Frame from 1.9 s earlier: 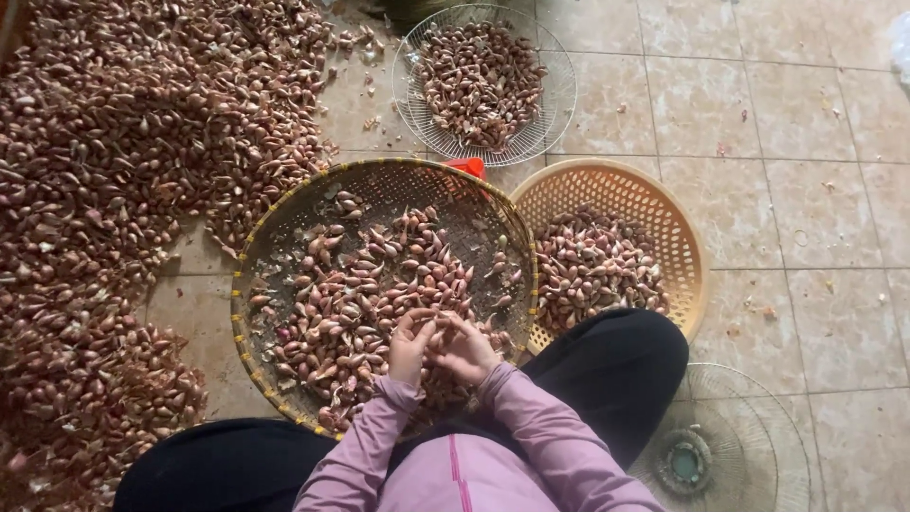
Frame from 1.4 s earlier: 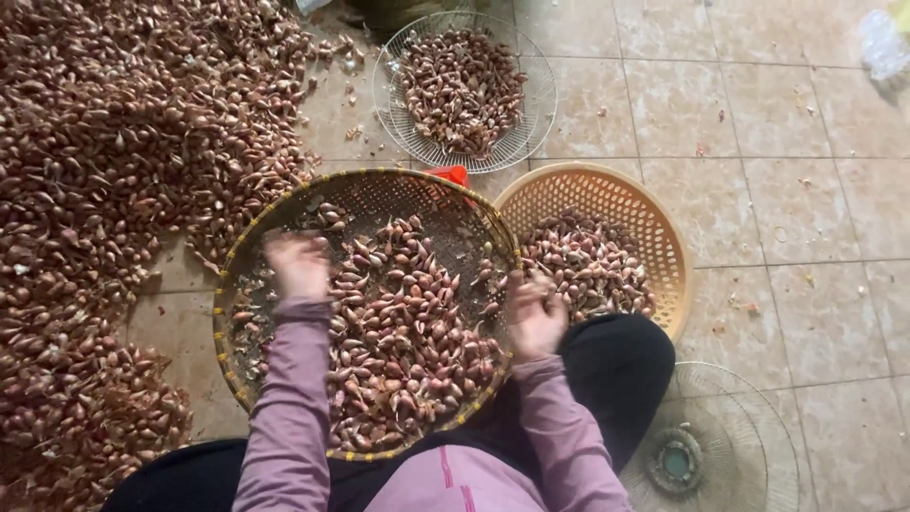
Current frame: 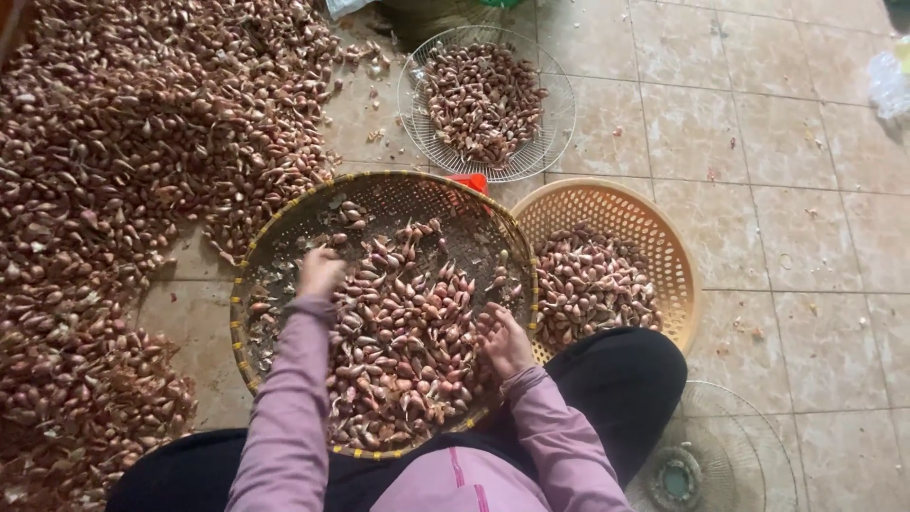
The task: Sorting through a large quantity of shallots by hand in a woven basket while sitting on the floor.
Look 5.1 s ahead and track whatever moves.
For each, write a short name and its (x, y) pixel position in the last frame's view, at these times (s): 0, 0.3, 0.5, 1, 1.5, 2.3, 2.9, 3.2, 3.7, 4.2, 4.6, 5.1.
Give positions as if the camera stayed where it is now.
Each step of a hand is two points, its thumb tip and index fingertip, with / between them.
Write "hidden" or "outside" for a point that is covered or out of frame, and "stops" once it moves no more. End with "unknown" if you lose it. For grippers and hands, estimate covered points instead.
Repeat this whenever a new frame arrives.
handful of shallots: hidden hidden hidden (323, 252) (332, 262) (350, 281) (348, 355) (419, 357) hidden hidden hidden hidden
left hand: (341, 266)/(340, 259) (317, 318)/(328, 308) (400, 341)/(415, 306) (332, 248)/(317, 246) (378, 249)/(375, 251) (352, 257)/(352, 256) (354, 329)/(349, 333) (415, 341)/(424, 332) (351, 350)/(342, 338) (414, 348)/(411, 345) (384, 340)/(380, 340) (331, 350)/(325, 334)
right hand: (497, 308)/(491, 301) (480, 318)/(479, 309) (468, 322)/(470, 310) (470, 320)/(468, 310) (467, 317)/(466, 309) (451, 322)/(445, 313) (408, 301)/(404, 298) (429, 320)/(421, 328) (582, 305)/(565, 305) (418, 363)/(416, 333) (481, 337)/(484, 326) (602, 287)/(607, 300)

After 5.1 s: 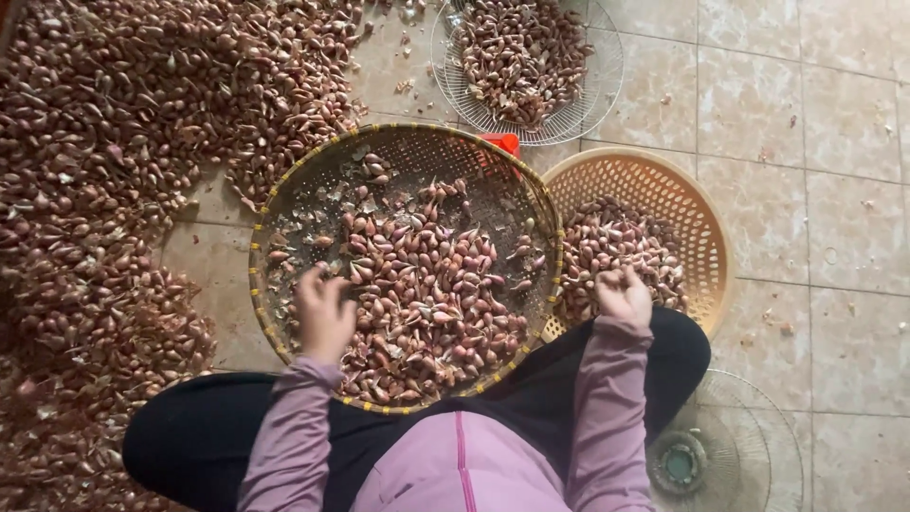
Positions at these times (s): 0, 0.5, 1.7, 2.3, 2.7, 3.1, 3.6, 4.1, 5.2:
left hand: (348, 303)/(343, 286) (442, 335)/(450, 318) (438, 315)/(448, 288) (414, 300)/(408, 298) (422, 262)/(424, 255) (419, 284)/(430, 273) (420, 326)/(421, 318) (447, 315)/(437, 313) (420, 267)/(424, 252)
right hand: (630, 261)/(634, 276) (580, 259)/(603, 263) (470, 316)/(458, 309) (463, 310)/(461, 294) (466, 299)/(465, 298) (478, 289)/(465, 282) (474, 295)/(471, 289) (444, 327)/(441, 313) (496, 288)/(495, 277)

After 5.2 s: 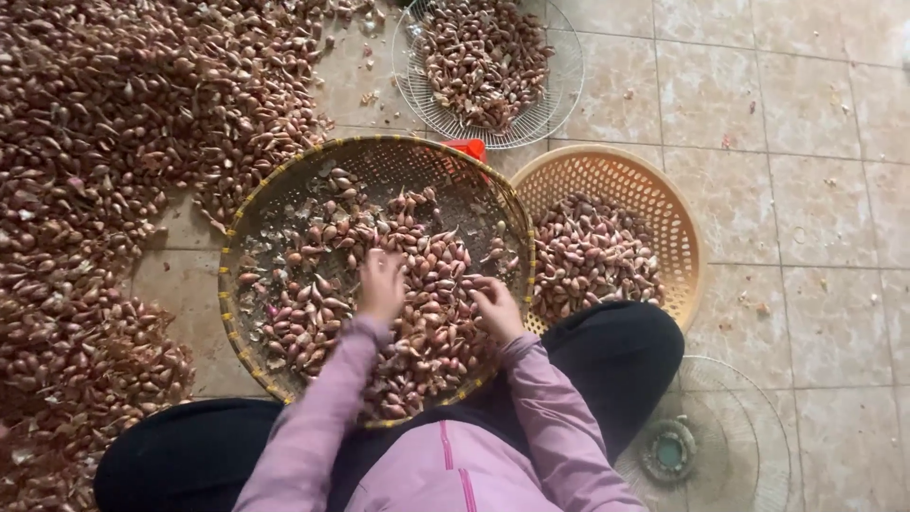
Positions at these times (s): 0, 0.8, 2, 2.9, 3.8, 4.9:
left hand: (399, 278)/(402, 263) (408, 303)/(410, 293) (455, 374)/(454, 330) (310, 275)/(321, 276) (331, 283)/(329, 290) (404, 291)/(406, 281)
right hand: (476, 293)/(474, 283) (457, 325)/(451, 293) (458, 305)/(456, 307) (510, 282)/(518, 266) (404, 312)/(411, 321) (503, 285)/(499, 274)

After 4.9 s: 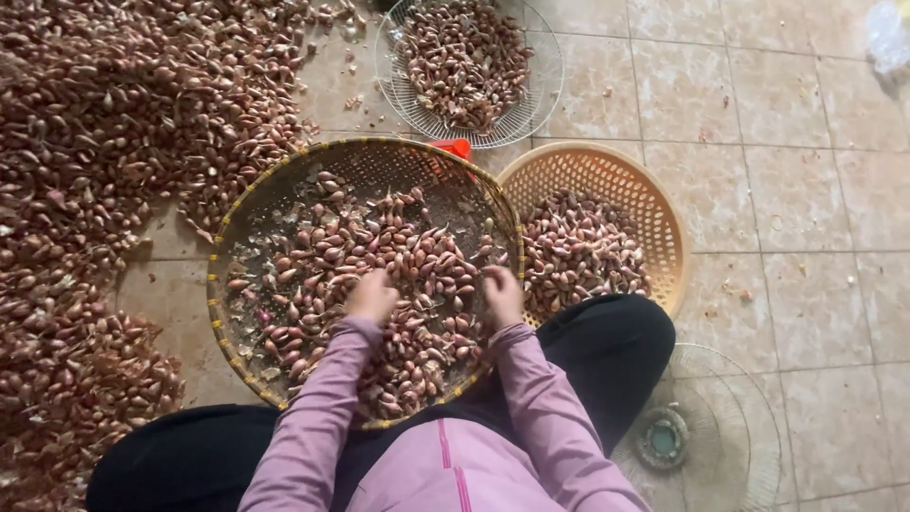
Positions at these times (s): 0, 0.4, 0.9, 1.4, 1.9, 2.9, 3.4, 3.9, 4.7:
handful of shallots: hidden hidden (368, 267) (370, 284) (371, 301) (442, 311) hidden hidden hidden
left hand: (390, 293)/(392, 283) (392, 347)/(387, 297) (377, 271)/(378, 256) (376, 271)/(380, 260) (384, 304)/(384, 295) (431, 285)/(441, 275) (427, 267)/(431, 253) (390, 250)/(397, 234) (406, 361)/(421, 335)
right hand: (488, 283)/(484, 272) (473, 293)/(472, 288) (467, 278)/(461, 279) (480, 280)/(480, 264) (444, 277)/(439, 262) (454, 284)/(444, 290) (573, 267)/(554, 265) (488, 264)/(491, 251) (497, 264)/(500, 258)

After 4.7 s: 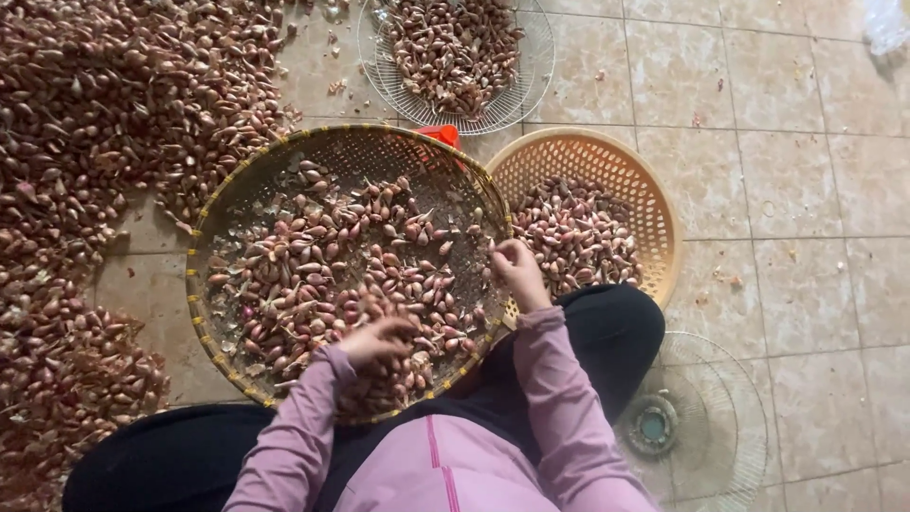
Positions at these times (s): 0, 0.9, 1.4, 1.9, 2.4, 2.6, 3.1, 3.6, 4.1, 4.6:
left hand: (399, 360)/(413, 331) (393, 320)/(392, 309) (280, 307)/(270, 301) (384, 322)/(375, 300) (371, 331)/(385, 334) (355, 253)/(358, 246) (361, 229)/(342, 223) (369, 309)/(376, 275) (382, 347)/(378, 332) (332, 291)/(336, 295)
right hand: (490, 257)/(493, 250) (449, 320)/(455, 309) (458, 305)/(443, 286) (448, 312)/(429, 301) (496, 269)/(490, 239) (485, 269)/(470, 249) (442, 296)/(428, 282) (419, 312)/(409, 276) (407, 336)/(403, 337) (406, 302)/(400, 285)

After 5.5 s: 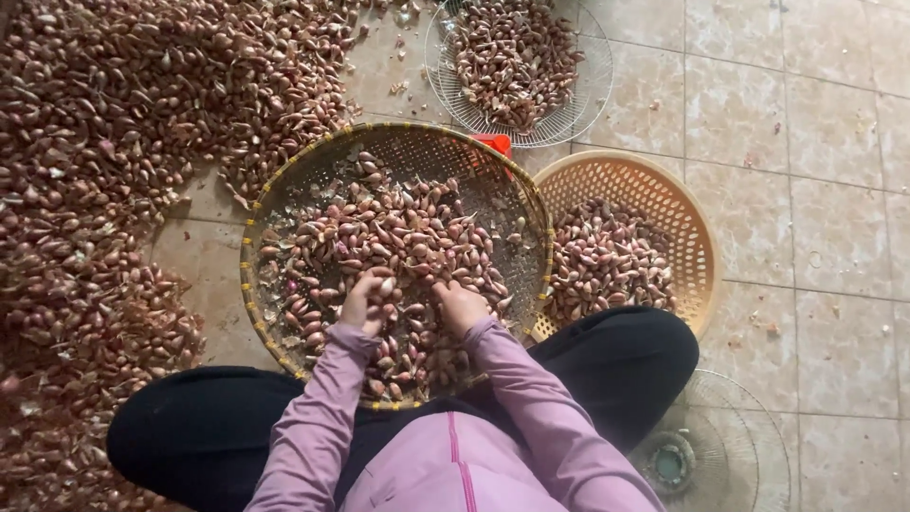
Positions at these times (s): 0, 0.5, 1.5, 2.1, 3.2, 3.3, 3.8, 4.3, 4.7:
handful of shallots: (384, 292) hidden hidden (435, 340) hidden hidden hidden hidden hidden
left hand: (388, 277)/(391, 271) (439, 291)/(431, 273) (357, 381)/(361, 377) (432, 311)/(435, 321) (347, 296)/(335, 259) (334, 315)/(322, 288) (413, 337)/(402, 319) (420, 315)/(418, 304) (432, 299)/(430, 300)
right hand: (439, 302)/(438, 291) (466, 288)/(468, 291) (420, 365)/(410, 363) (444, 300)/(425, 305) (421, 334)/(410, 324) (416, 339)/(407, 334) (468, 305)/(467, 296) (438, 323)/(434, 302) (438, 320)/(436, 320)

